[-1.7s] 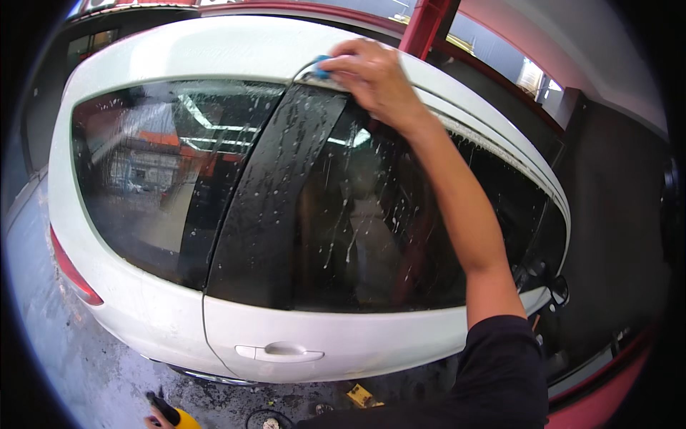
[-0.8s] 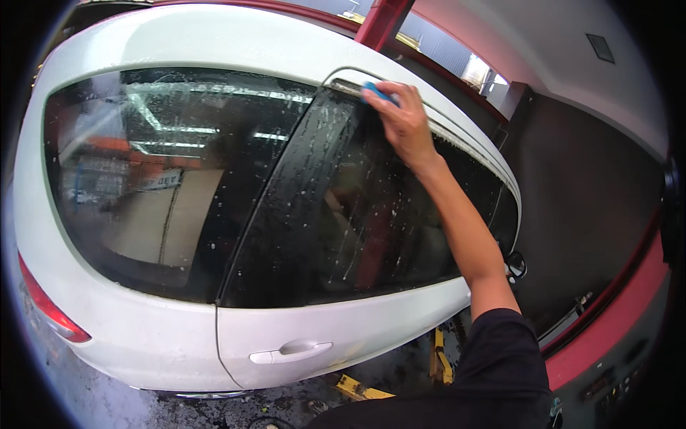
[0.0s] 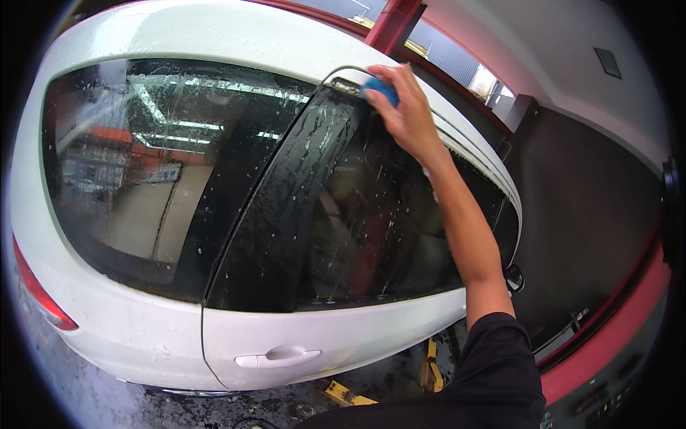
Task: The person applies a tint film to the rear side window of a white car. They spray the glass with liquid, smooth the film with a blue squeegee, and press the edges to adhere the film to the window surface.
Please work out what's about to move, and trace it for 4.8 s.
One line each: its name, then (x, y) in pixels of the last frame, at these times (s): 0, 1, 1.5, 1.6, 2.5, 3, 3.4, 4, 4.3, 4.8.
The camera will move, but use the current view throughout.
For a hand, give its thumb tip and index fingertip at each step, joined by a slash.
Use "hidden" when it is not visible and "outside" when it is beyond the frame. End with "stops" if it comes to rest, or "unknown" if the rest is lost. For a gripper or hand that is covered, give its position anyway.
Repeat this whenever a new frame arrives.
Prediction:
small blue clay-like pad: (378, 91) (392, 106) (337, 106) (334, 105) (342, 103) (336, 98) (333, 111) (344, 104) (349, 101) (352, 102)
yellow pump spray bottle: hidden (217, 428) outside outside outside outside outside (169, 425) outside outside
left hand: outside (212, 427)/outside outside outside outside outside (166, 425)/outside (153, 404)/(157, 418) (158, 410)/(162, 423) (170, 415)/(164, 411)
right hand: (367, 92)/(369, 70) (378, 104)/(380, 97) (323, 106)/(334, 102) (325, 103)/(333, 99) (332, 101)/(340, 102) (324, 98)/(330, 92) (336, 109)/(340, 107) (332, 108)/(334, 98) (341, 97)/(342, 91) (344, 99)/(345, 89)

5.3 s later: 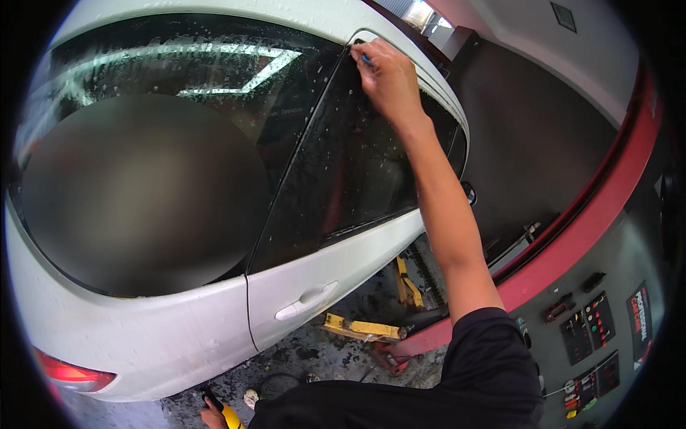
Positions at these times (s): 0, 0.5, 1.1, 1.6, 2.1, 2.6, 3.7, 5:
small blue clay-like pad: (366, 60) (371, 60) (367, 55) (374, 76) (364, 88) (354, 99) (373, 80) (372, 80)
left hand: (213, 404)/(204, 401) (215, 406)/(202, 396) (208, 398)/(210, 410) (218, 407)/(204, 402) (189, 403)/(183, 406) (186, 409)/(179, 409) (210, 408)/(198, 399) (193, 411)/(180, 409)
right hand: (357, 59)/(357, 53) (363, 59)/(361, 53) (362, 55)/(361, 49) (362, 78)/(354, 68) (354, 95)/(347, 60) (348, 64)/(351, 58) (355, 46)/(368, 53) (353, 47)/(366, 53)

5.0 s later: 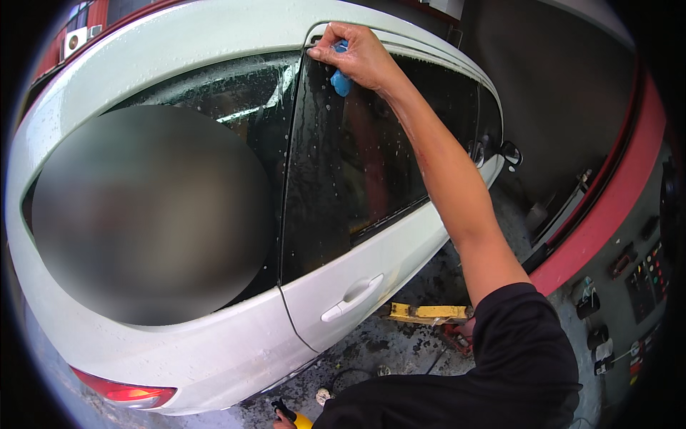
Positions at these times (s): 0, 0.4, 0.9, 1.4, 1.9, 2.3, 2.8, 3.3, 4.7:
small blue clay-like pad: (341, 79) (346, 89) (345, 89) (342, 86) (340, 89) (331, 97) (332, 107) (331, 90) (343, 85)
left hand: (261, 412)/(249, 411) (265, 407)/(255, 409) (272, 400)/(264, 404) (272, 398)/(267, 405) (277, 396)/(275, 406) (276, 397)/(277, 409) (285, 399)/(279, 405) (278, 411)/(268, 410) (287, 401)/(274, 390)
right hand: (308, 57)/(325, 56) (311, 69)/(327, 64) (316, 61)/(330, 64) (314, 57)/(331, 65) (314, 62)/(330, 69) (307, 66)/(324, 72) (313, 72)/(327, 80) (314, 45)/(316, 40) (321, 46)/(318, 37)

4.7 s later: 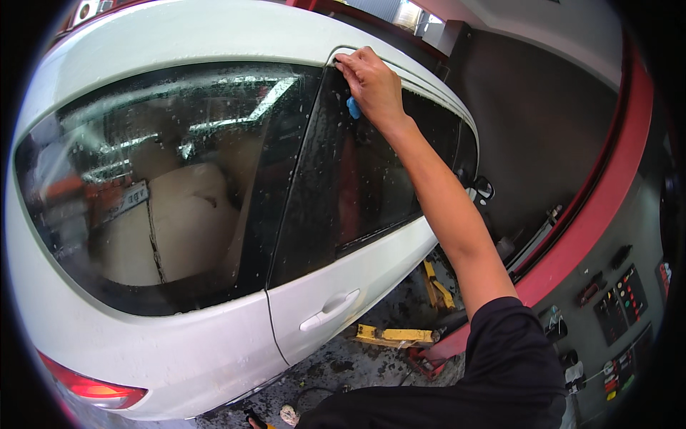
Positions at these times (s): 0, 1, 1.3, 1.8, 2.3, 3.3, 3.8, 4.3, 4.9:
small blue clay-like pad: (353, 107) (388, 139) (415, 233) (407, 275) (425, 167) (402, 84) (405, 90) (379, 78) (447, 108)
yellow pump spray bottle: (264, 425) (277, 428) outside outside (336, 267) (328, 165) (330, 165) (338, 144) (431, 142)
left hand: (254, 415)/(241, 404) (251, 414)/(248, 409) (215, 400)/(209, 396) outside (376, 56)/(294, 55) (343, 13)/outside (340, 21)/(323, 2) outside (454, 70)/(439, 67)
right hand: (340, 68)/(338, 60) (400, 100)/(396, 96) (431, 223)/(428, 224) (414, 277)/(410, 274) (423, 170)/(421, 155) (395, 79)/(398, 75) (400, 82)/(404, 81) (381, 74)/(386, 74) (443, 100)/(443, 100)

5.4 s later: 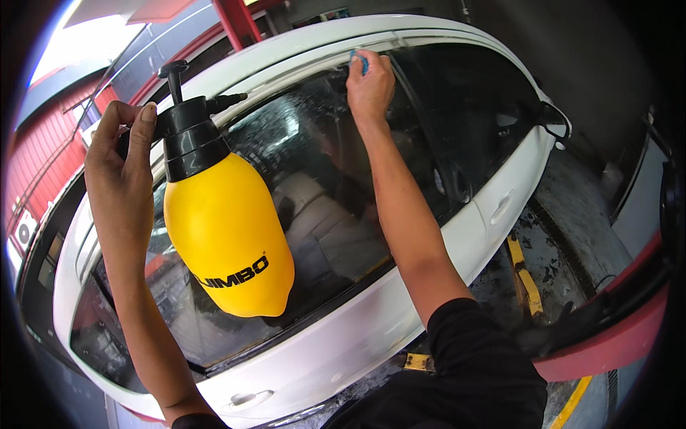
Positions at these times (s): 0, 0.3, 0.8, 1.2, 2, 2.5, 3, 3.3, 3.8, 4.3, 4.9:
small blue clay-like pad: (361, 63) (392, 53) (410, 48) (408, 39) (406, 45) (389, 40) (409, 46) (410, 50) (395, 49) (385, 54) (379, 53)
yellow pump spray bottle: (225, 225) (281, 181) (283, 169) (322, 126) (330, 130) (316, 139) (290, 158) (299, 162) (285, 168) (275, 187) (256, 402)
left hand: (150, 112)/(150, 121) (220, 63)/(209, 59) (227, 48)/(216, 42) outside/(276, 3) outside/(292, 5) (279, 14)/(266, 24) (250, 30)/(235, 35) (258, 38)/(244, 39) (240, 40)/(229, 41) (223, 66)/(211, 69) (236, 427)/(220, 419)
right hand: (356, 58)/(359, 55) (388, 48)/(391, 48) (400, 46)/(401, 46) (394, 35)/(397, 35) (398, 39)/(401, 39) (375, 36)/(378, 38) (386, 40)/(390, 42) (395, 44)/(399, 46) (380, 46)/(382, 49) stops

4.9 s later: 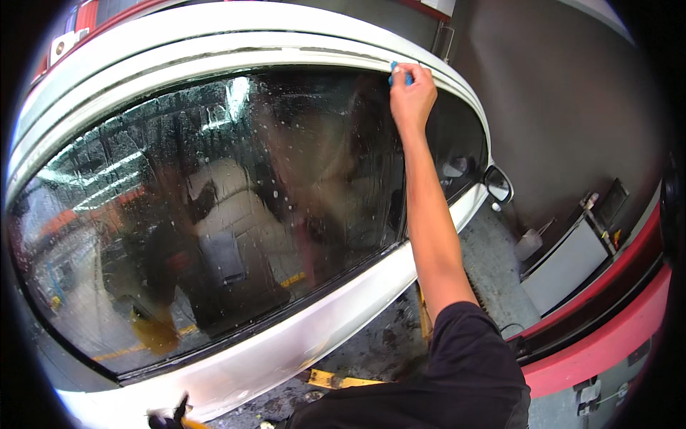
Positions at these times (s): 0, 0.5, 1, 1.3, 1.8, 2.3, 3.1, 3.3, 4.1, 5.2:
small blue clay-like pad: (402, 75) (403, 82) (417, 100) (439, 86) (410, 81) (411, 78) (411, 74) (405, 71) (345, 60) (367, 76)
left hand: outside outside (134, 427)/(128, 428) (102, 402)/(96, 402) (134, 423)/(127, 422) outside outside (153, 428)/(145, 426) outside outside
right hand: (410, 68)/(410, 70) (403, 76)/(405, 79) (423, 87)/(420, 88) (443, 79)/(443, 78) (412, 70)/(416, 73) (416, 70)/(419, 73) (407, 67)/(408, 71) (402, 64)/(403, 69) (369, 57)/(371, 63) (401, 37)/(379, 56)

